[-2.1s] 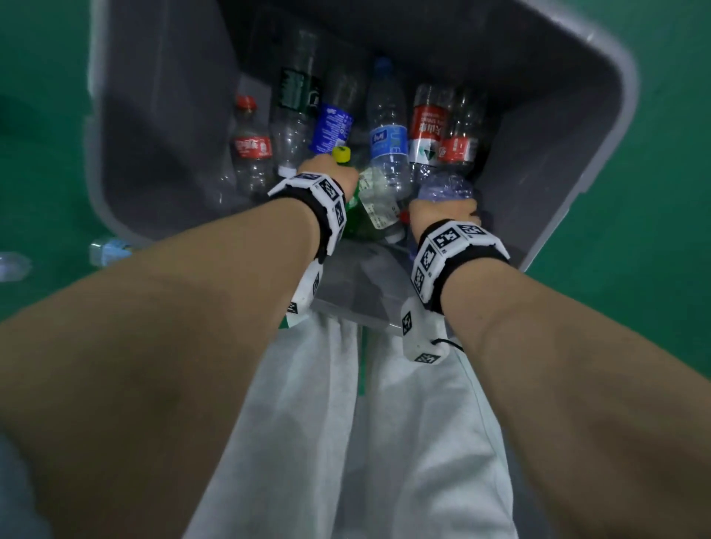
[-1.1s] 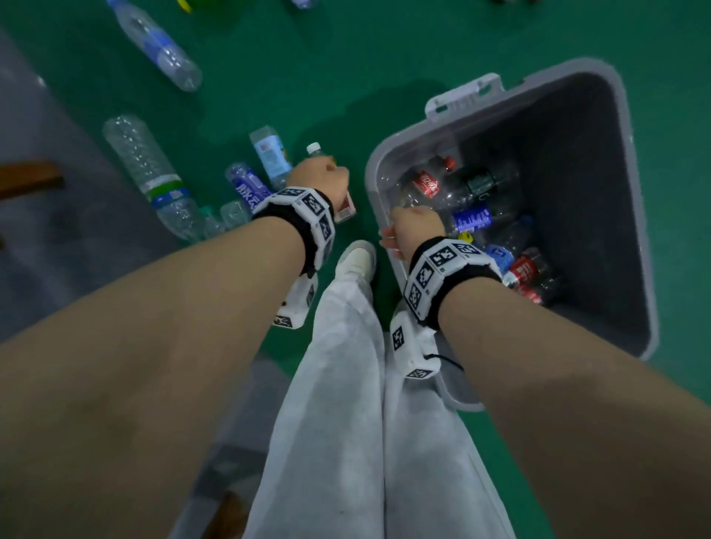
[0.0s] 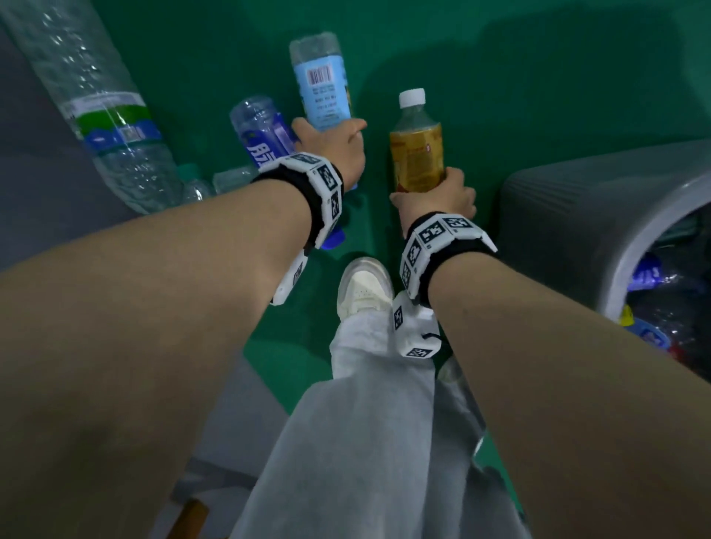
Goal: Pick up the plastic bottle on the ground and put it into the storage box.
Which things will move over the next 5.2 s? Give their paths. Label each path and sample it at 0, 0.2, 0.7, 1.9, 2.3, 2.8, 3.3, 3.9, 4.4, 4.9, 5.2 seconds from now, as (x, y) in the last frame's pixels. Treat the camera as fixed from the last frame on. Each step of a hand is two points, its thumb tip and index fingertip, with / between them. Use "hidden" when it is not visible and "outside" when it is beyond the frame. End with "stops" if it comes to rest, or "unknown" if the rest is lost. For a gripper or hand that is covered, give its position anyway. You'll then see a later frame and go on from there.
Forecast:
clear bottle with light blue label: (325, 100) (331, 115) (340, 178) outside (624, 341) (634, 330) (627, 324) stops
gold and red tea bottle: (418, 165) (421, 171) (429, 228) outside (671, 400) (667, 388) (685, 378) stops
blue Mizone drink bottle: (272, 150) (272, 150) (272, 150) (272, 150) (272, 150) (272, 150) (272, 150) (272, 150) (272, 150) (293, 163) (310, 158)
squarish clear bottle with white cap: (235, 181) (235, 181) (235, 181) (235, 181) (235, 181) (235, 181) (235, 181) (235, 181) (235, 181) (235, 181) (247, 217)
left hand: (356, 132)/(357, 129) (360, 141)/(356, 152) (382, 236)/(372, 217) outside (641, 407)/(639, 376) (651, 407)/(652, 385) outside (532, 299)/(506, 304) (234, 226)/(227, 244) (273, 221)/(215, 208) (287, 226)/(234, 202)
right hand: (393, 190)/(439, 175) (393, 189)/(427, 191) (398, 258)/(431, 252) outside/(704, 475) (689, 414)/(653, 424) (681, 414)/(640, 432) outside/(673, 438) (579, 321)/(562, 322) (309, 218)/(302, 219) (267, 183)/(307, 185) (281, 179)/(325, 182)

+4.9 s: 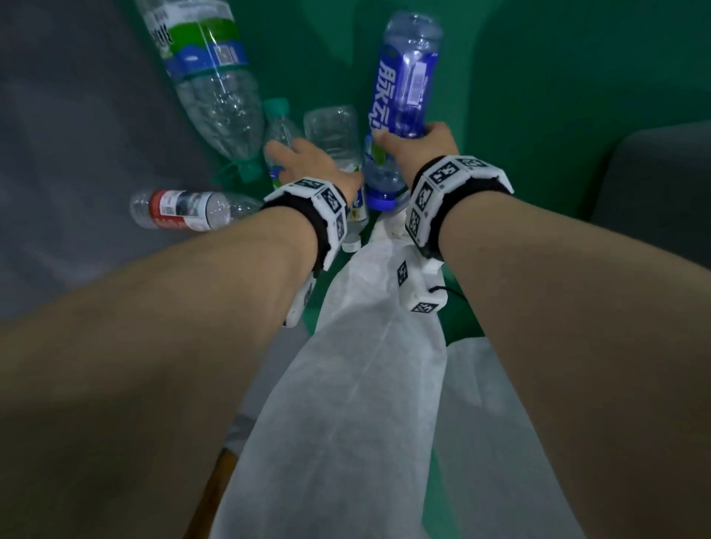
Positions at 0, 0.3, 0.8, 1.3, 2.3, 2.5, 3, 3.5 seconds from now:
blue Mizone drink bottle: (400, 106) (422, 100) (511, 126) outside outside outside outside outside
squarish clear bottle with white cap: (341, 172) (353, 163) (406, 180) outside outside outside outside outside
left hand: (368, 172)/(300, 153) (381, 178)/(322, 147) (424, 172)/(352, 125) outside/(686, 101) outside outside outside outside
right hand: (373, 126)/(406, 133) (389, 122)/(427, 131) (468, 146)/(502, 155) outside outside outside outside/(683, 373) outside/(706, 392)

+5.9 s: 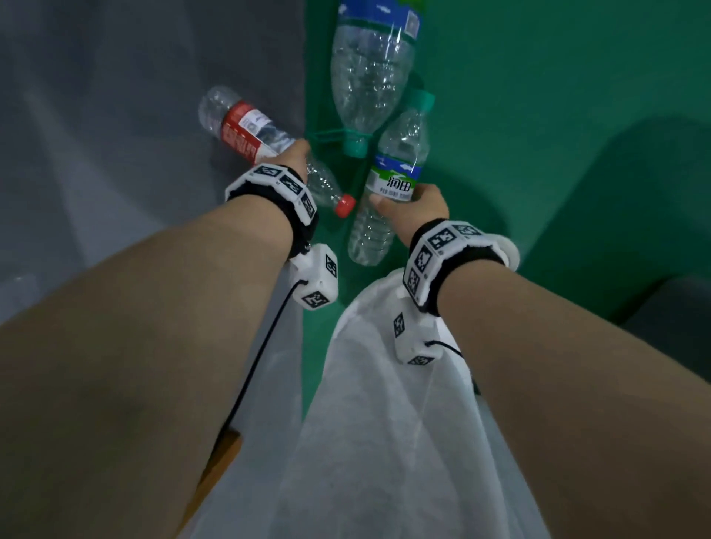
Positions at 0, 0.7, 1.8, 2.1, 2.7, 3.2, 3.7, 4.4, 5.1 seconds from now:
water bottle with red label and red cap: (272, 148) (299, 165) outside outside outside (695, 513) outside stops
small water bottle with green cap: (392, 180) (407, 179) outside outside outside outside outside stops
left hand: (308, 154)/(294, 164) (347, 182)/(294, 186) outside outside outside outside outside outside outside
right hand: (372, 193)/(403, 192) (392, 189)/(403, 203) outside outside outside outside outside outside outside

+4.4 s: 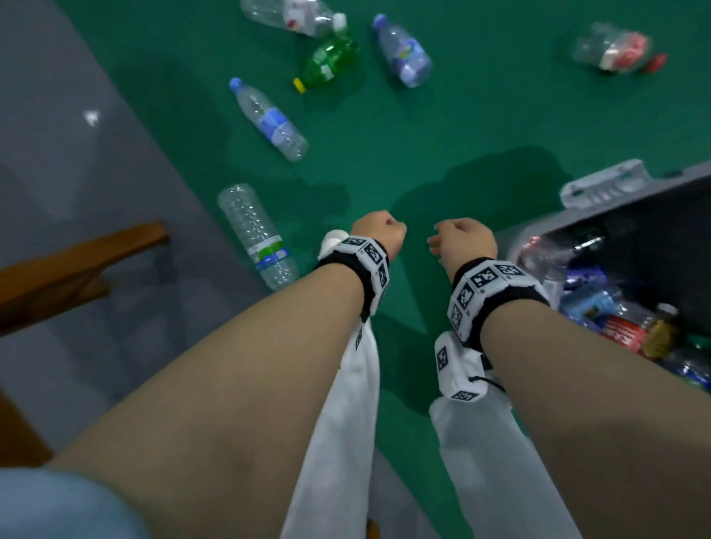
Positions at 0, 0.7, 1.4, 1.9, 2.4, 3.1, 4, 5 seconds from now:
large water bottle with green cap: (259, 238) (259, 238) (259, 237) (266, 214) (339, 182) (612, 221) (650, 316) (641, 296)
water bottle with blue label and blue cap: (270, 120) (270, 120) (272, 120) (302, 149) (406, 167) (646, 260) (676, 390) (643, 389)
left hand: (397, 225)/(398, 236) (249, 233)/(245, 246) (270, 233)/(244, 245) (275, 208)/(242, 212) (362, 178)/(315, 159) outside/(628, 162) (697, 359)/(691, 291) (676, 309)/(654, 310)
right hand: (439, 225)/(428, 227) (285, 163)/(290, 161) (273, 147)/(289, 127) (297, 186)/(321, 167) (392, 206)/(423, 192) (594, 282)/(626, 295) (641, 394)/(656, 414) (661, 359)/(701, 362)

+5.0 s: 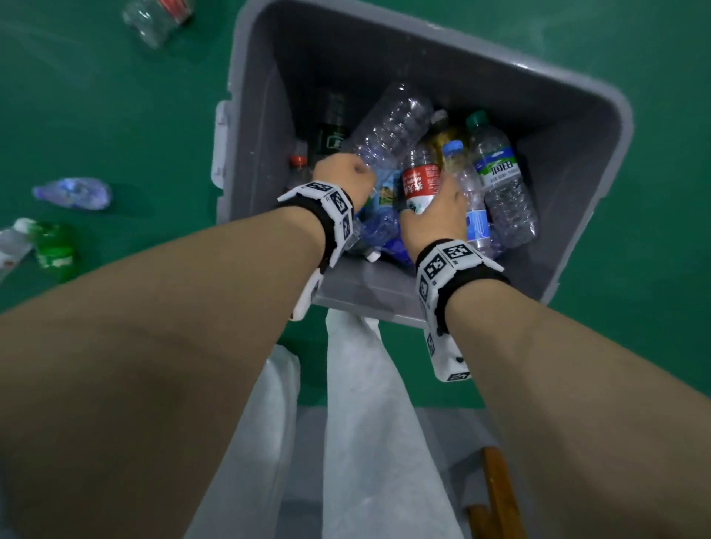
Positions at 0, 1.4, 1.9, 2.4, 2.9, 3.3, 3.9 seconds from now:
green soda bottle with yellow cap: (54, 251) (54, 251) (59, 246) (35, 247) (53, 199) (154, 186) (310, 151)
small purple-tinted bottle: (74, 193) (74, 193) (74, 195) (38, 198) (88, 180) (198, 178) (350, 180)
left hand: (364, 171)/(364, 182) (36, 245)/(46, 251) (70, 252)/(48, 254) (43, 249)/(31, 254) (62, 196)/(48, 192) (166, 180)/(137, 164) (334, 152)/(287, 129)
right hand: (407, 211)/(444, 170) (48, 197)/(59, 178) (90, 214)/(98, 184) (50, 225)/(74, 198) (95, 214)/(135, 191) (189, 211)/(235, 199) (334, 184)/(370, 187)

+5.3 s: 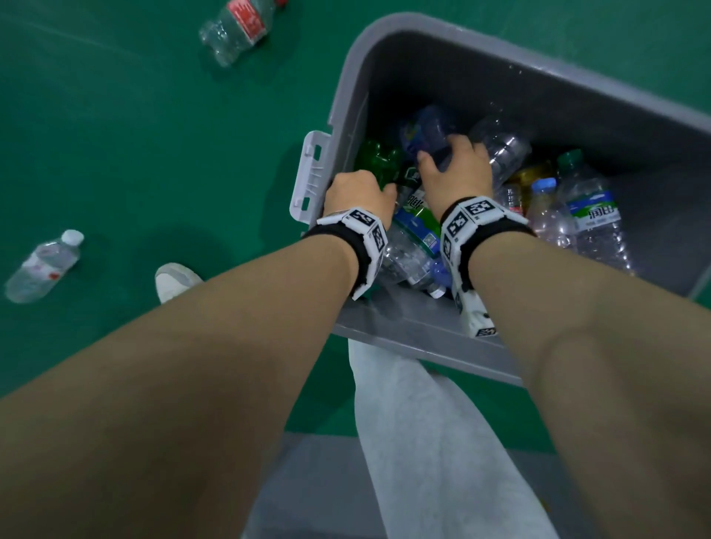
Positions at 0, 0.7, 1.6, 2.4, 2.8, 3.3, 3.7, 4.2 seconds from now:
green soda bottle with yellow cap: (380, 172) (291, 201) hidden hidden hidden hidden hidden hidden
small purple-tinted bottle: (429, 136) (314, 148) hidden hidden hidden hidden hidden hidden
water bottle with white label and white cap: (43, 268) (43, 268) (43, 268) outside outside outside outside outside
left hand: (393, 179)/(370, 202) (175, 215)/(167, 243) (51, 280)/(23, 256) outside outside outside outside outside
right hand: (424, 150)/(448, 138) (189, 203)/(207, 196) (74, 250)/(83, 246) outside outside outside outside outside

